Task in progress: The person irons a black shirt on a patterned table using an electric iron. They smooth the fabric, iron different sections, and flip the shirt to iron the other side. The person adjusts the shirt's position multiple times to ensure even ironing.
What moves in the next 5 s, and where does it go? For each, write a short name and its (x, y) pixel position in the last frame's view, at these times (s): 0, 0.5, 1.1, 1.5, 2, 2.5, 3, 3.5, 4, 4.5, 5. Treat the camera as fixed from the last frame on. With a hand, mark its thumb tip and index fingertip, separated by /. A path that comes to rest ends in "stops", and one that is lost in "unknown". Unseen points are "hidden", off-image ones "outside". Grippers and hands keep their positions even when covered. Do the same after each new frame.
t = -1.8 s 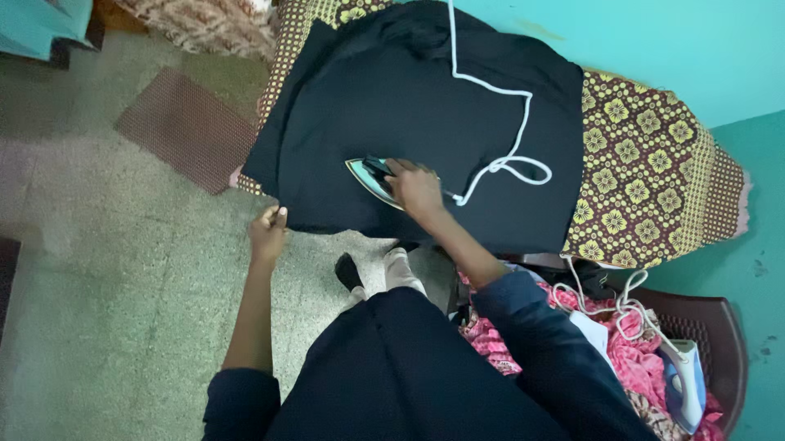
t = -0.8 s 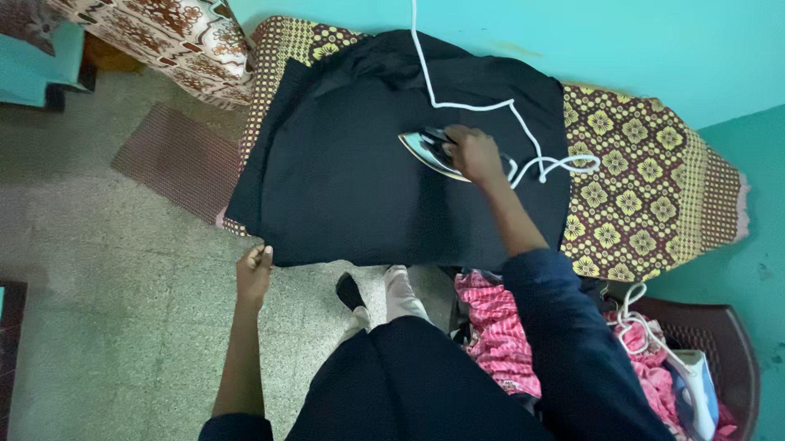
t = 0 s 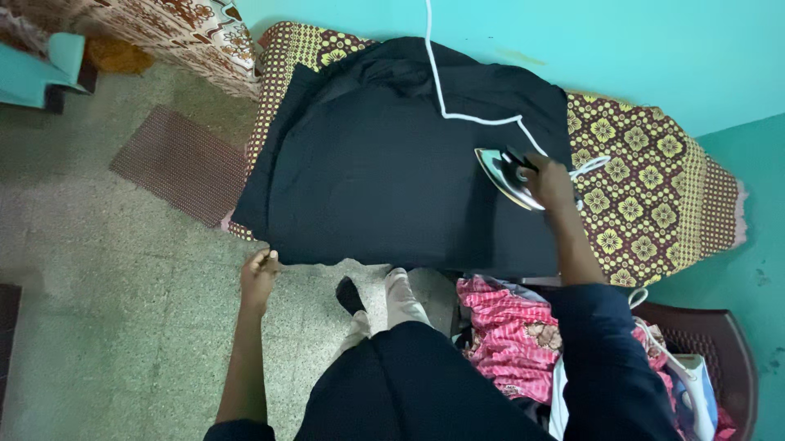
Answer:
black-handled electric iron: (515, 176) (422, 133) (482, 129) (453, 149) (331, 190) (359, 186) (313, 161) (300, 181) (291, 233) (320, 147) (318, 169)
right hand: (521, 169)/(524, 156) (427, 122)/(427, 107) (492, 120)/(491, 106) (459, 141)/(458, 129) (329, 184)/(327, 169) (360, 170)/(373, 167) (315, 138)/(330, 142) (305, 158)/(319, 156) (292, 208)/(309, 208) (323, 114)/(339, 116) (320, 147)/(336, 145)

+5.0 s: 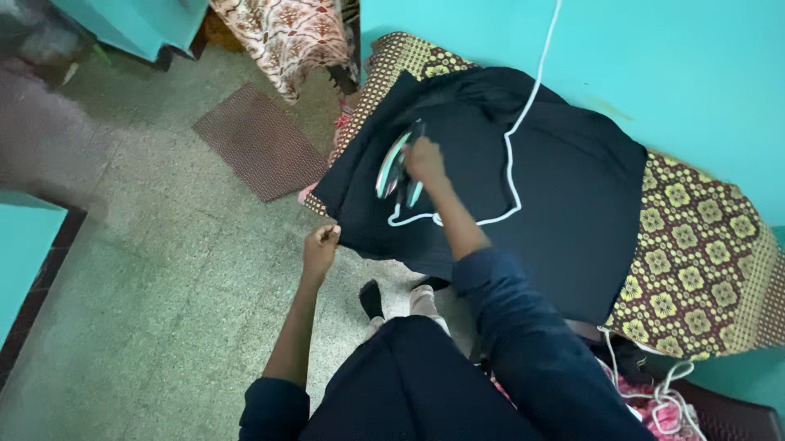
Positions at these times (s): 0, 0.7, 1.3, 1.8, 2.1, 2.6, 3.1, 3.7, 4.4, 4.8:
black shirt: (488, 190) (488, 188) (476, 189) (479, 202) (474, 208) (472, 209) (496, 214) (406, 172) hidden outside
black-handled electric iron: (402, 164) (620, 227) outside outside outside outside outside outside stops
left hand: (338, 228)/(340, 232) (339, 212)/(339, 214) (335, 212)/(326, 211) (312, 203)/(307, 201) (316, 194)/(307, 194) (316, 204)/(308, 199) (366, 208)/(356, 220) (263, 127)/(257, 123) unknown
right hand: (404, 146)/(417, 149) (596, 234)/(610, 229) (732, 266)/(760, 267) (771, 272)/outside outside (768, 279)/outside (759, 276)/outside (723, 227)/(719, 216) unknown

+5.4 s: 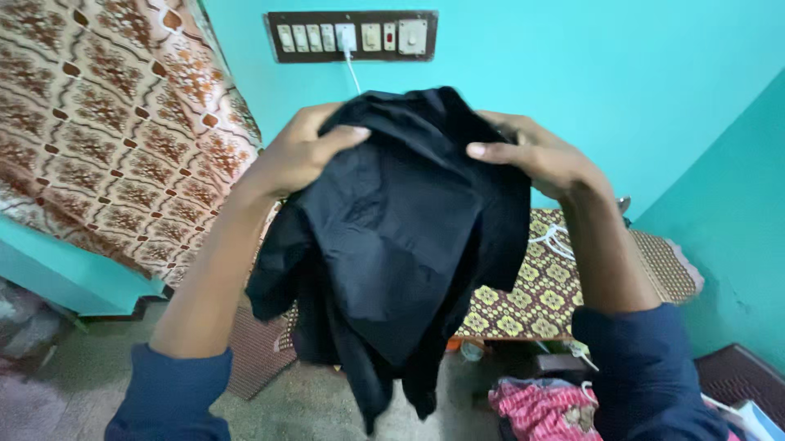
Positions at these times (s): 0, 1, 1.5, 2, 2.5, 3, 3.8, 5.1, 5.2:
black shirt: (392, 233) (402, 322) (400, 322) (449, 308) (492, 283) (561, 281) (444, 362) (572, 376) (572, 374)
left hand: (362, 133)/(371, 110) (310, 319)/(322, 308) (349, 285)/(362, 276) (375, 312)/(369, 295) (376, 316)/(384, 311) (433, 346)/(429, 348) (248, 394)/(238, 391) (497, 385)/(503, 357) (498, 382)/(502, 354)
right hand: (470, 157)/(458, 123) (488, 319)/(496, 320) (444, 291)/(481, 296) (480, 277)/(521, 279) (533, 238)/(574, 249) (609, 229)/(653, 244) (585, 335)/(582, 335) (650, 323)/(584, 304) (656, 320)/(588, 303)

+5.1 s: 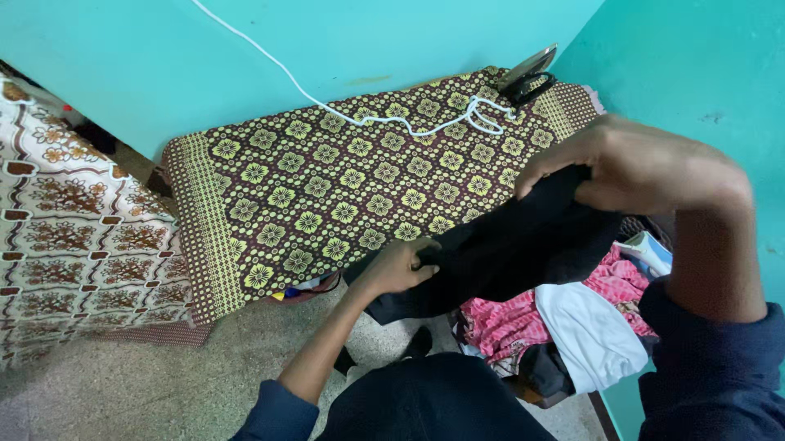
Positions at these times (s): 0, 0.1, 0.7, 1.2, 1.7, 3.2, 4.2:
black shirt: (509, 251) (508, 249) (475, 260) (451, 255) (474, 241) (350, 234) (343, 199)
left hand: (440, 270)/(443, 241) (441, 268)/(441, 239) (450, 247)/(447, 225) (406, 215)/(401, 207) (330, 239)/(324, 224) (157, 224)/(134, 240) (247, 106)/(239, 92)
right hand: (587, 188)/(518, 182) (592, 184)/(522, 179) (512, 219)/(463, 192) (446, 225)/(449, 200) (512, 194)/(509, 176) (476, 147)/(480, 148) (428, 131)/(423, 115)

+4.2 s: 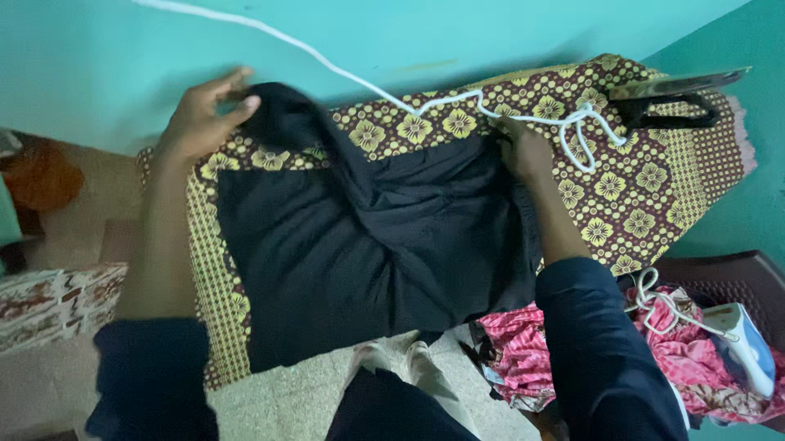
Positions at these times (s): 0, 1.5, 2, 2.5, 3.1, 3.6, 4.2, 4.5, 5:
black shirt: (374, 239) (386, 258) (396, 268) (416, 259) (405, 255) (405, 247) (406, 245) (416, 242) (421, 231)
left hand: (253, 107)/(242, 77) (222, 250)/(212, 258) (219, 245)/(217, 257) (261, 243)/(251, 251) (273, 207)/(254, 200) (279, 184)/(284, 170) (270, 168)/(273, 145) (274, 178)/(283, 157) (292, 166)/(271, 148)
right hand: (502, 143)/(500, 118) (542, 252)/(545, 252) (599, 283)/(597, 274) (610, 278)/(621, 278) (480, 199)/(485, 188) (488, 193)/(494, 192) (496, 224)/(494, 207) (504, 206)/(508, 198) (523, 171)/(538, 155)

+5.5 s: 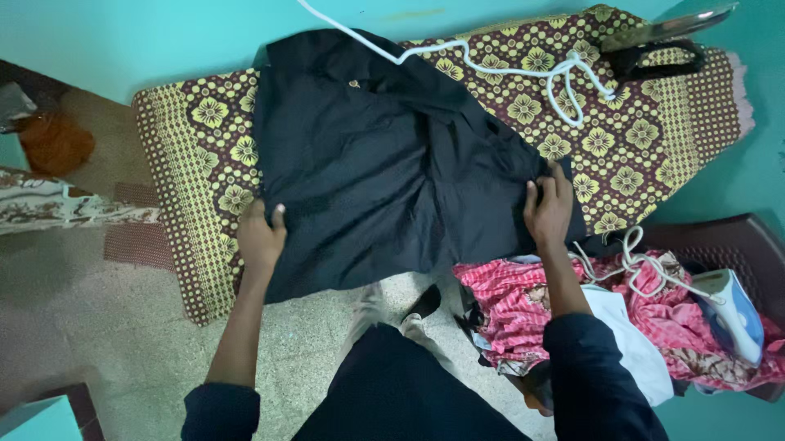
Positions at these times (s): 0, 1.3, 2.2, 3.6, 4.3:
black shirt: (399, 178) (392, 184) (395, 186) (383, 191) (365, 194)
left hand: (281, 205)/(261, 201) (257, 194)/(236, 192) (259, 195)/(239, 192) (250, 199)/(225, 195) (345, 256)/(343, 253)
right hand: (530, 183)/(538, 181) (433, 198)/(438, 188) (478, 300)/(478, 297) (384, 246)/(385, 241) (388, 248)/(387, 235)

